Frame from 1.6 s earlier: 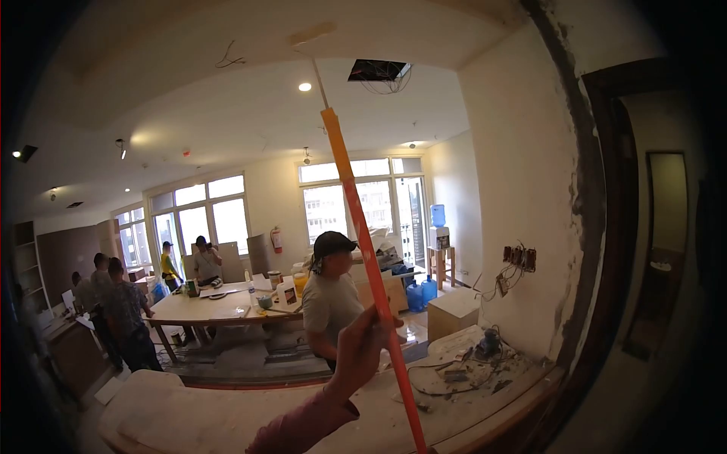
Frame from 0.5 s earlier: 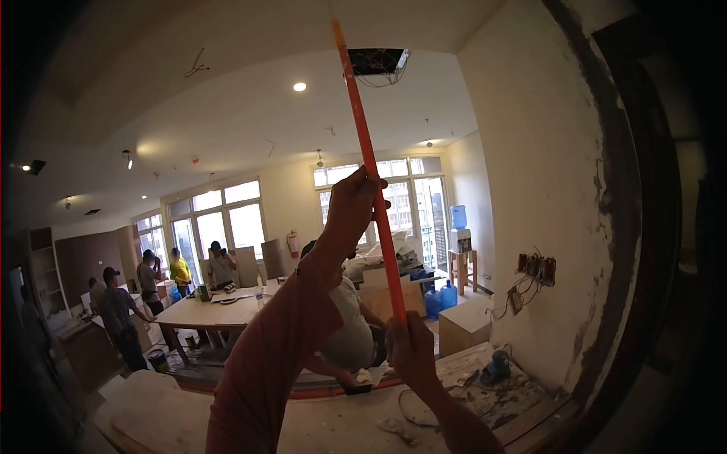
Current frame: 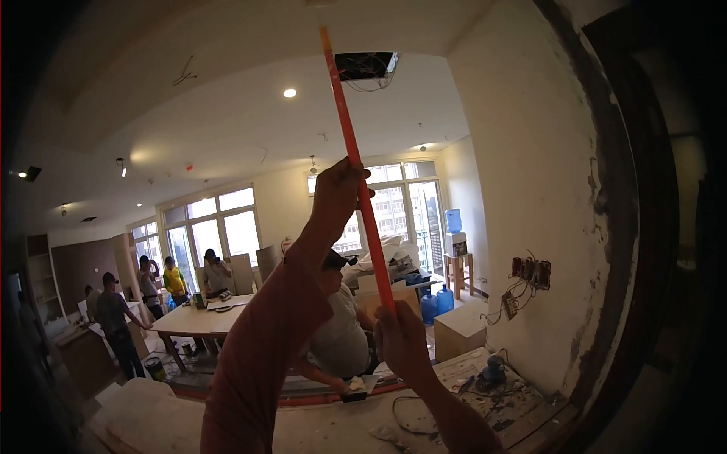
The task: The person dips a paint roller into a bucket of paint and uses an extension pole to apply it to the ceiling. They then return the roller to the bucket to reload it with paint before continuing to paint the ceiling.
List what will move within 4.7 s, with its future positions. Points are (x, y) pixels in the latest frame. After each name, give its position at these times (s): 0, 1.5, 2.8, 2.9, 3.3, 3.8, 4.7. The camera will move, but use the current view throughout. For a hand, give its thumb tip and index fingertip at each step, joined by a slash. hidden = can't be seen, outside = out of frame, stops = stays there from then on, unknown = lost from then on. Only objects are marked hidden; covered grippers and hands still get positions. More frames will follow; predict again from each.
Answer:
paint roller on orange extension pole: (357, 170) (355, 170) (362, 166) (365, 166) (384, 173) (386, 170) (383, 166)
left hand: (361, 166)/(364, 164) (363, 196)/(365, 190) (380, 226)/(378, 205) (382, 228)/(379, 206) (399, 225)/(392, 202) (400, 220)/(397, 201) (398, 210)/(397, 198)
right hand: (381, 312)/(381, 318) (371, 244)/(369, 259) (395, 336)/(388, 344) (395, 337)/(389, 346) (409, 334)/(403, 343) (414, 327)/(407, 337) (414, 307)/(406, 320)

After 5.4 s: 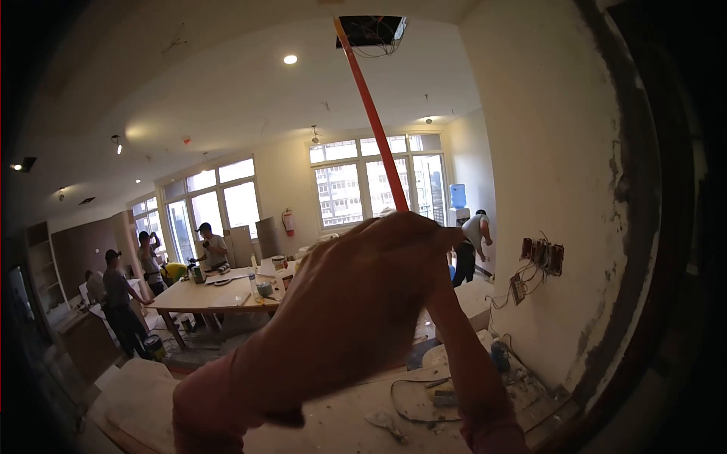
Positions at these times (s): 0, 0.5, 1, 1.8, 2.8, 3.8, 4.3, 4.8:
paint roller on orange extension pole: (373, 116) (368, 120) (364, 124) (372, 121) (367, 119) (377, 116) (379, 117) (422, 99)

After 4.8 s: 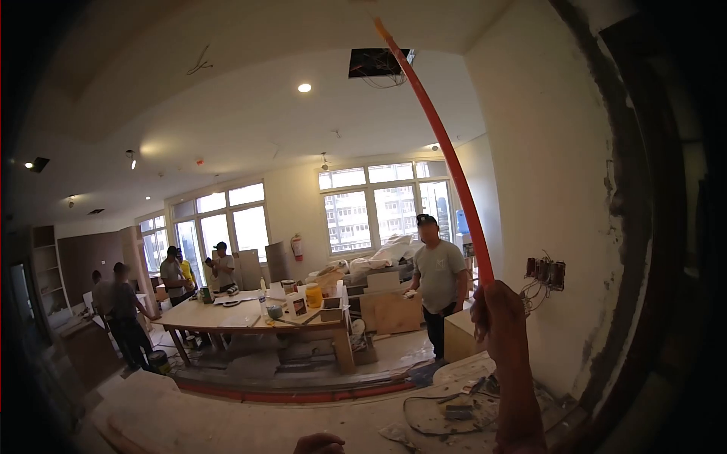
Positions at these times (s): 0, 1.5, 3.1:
paint roller on orange extension pole: (445, 144) (421, 150) (344, 159)
left hand: (336, 447)/(340, 443) outside outside
right hand: (493, 283)/(479, 300) (469, 299)/(453, 318) (380, 251)/(374, 266)

